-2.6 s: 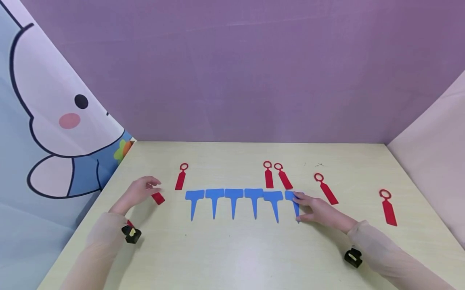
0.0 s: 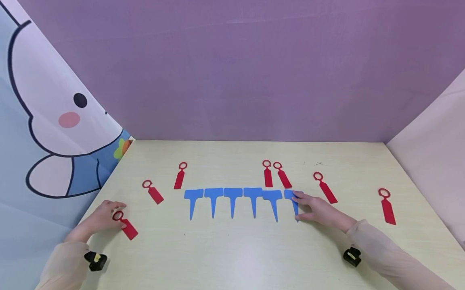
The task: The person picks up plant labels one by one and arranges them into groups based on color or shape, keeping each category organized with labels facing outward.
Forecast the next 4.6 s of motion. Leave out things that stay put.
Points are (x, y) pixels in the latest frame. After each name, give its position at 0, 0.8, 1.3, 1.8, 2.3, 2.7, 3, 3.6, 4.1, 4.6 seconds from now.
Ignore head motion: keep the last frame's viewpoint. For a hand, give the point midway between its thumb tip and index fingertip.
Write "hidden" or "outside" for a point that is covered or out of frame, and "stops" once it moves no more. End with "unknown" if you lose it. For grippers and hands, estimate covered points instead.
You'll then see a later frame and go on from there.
red plant tag with ring: (128, 228) (128, 227) (128, 227) (127, 227) (131, 225) (144, 223) (154, 221) (178, 220) (193, 222) (205, 228)
left hand: (123, 216) (123, 218) (123, 220) (117, 216) (122, 207) (135, 201) (149, 198) (176, 196) (194, 198) (207, 203)

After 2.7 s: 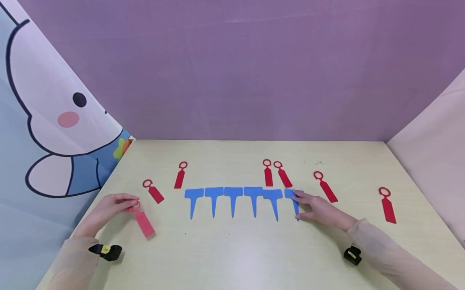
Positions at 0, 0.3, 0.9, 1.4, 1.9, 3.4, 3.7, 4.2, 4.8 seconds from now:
red plant tag with ring: (144, 222) (155, 220) (179, 219) (193, 221) (205, 227) (206, 234) (206, 234) (207, 237) (206, 240)
left hand: (135, 200) (149, 198) (177, 195) (194, 197) (207, 202) (209, 212) (209, 212) (209, 214) (209, 216)

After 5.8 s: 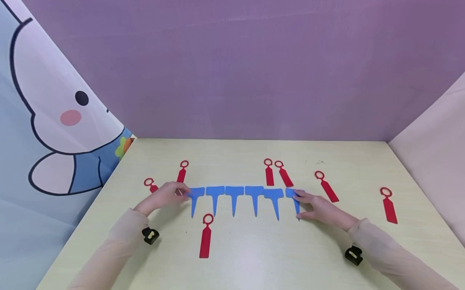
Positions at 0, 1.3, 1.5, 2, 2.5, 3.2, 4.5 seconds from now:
left hand: (187, 197) (152, 183) (152, 183) (150, 183) (149, 184) (149, 182) (148, 177)

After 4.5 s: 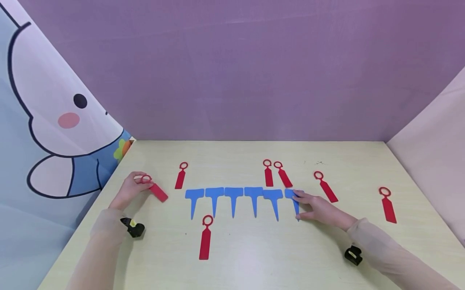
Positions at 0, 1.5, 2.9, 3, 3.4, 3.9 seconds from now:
red plant tag with ring: (156, 190) (187, 198) (215, 223) (216, 224) (219, 230) (219, 231)
left hand: (147, 178) (184, 181) (214, 202) (215, 204) (219, 209) (220, 211)

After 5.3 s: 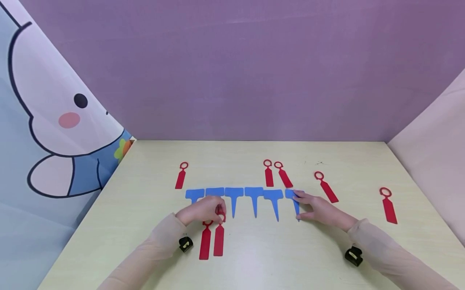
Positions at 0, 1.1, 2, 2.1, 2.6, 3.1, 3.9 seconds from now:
left hand: (223, 220) (223, 209) (203, 191) (200, 188) (189, 178) (182, 173) (181, 173)

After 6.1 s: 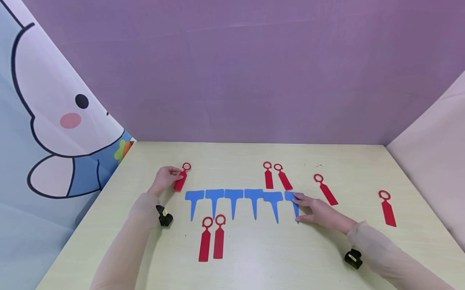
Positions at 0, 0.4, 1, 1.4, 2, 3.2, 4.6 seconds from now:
red plant tag with ring: (182, 179) (187, 180) (197, 182) (203, 187) (210, 197) (228, 223) (237, 237)
left hand: (180, 174) (185, 175) (194, 178) (201, 181) (208, 190) (225, 215) (233, 230)

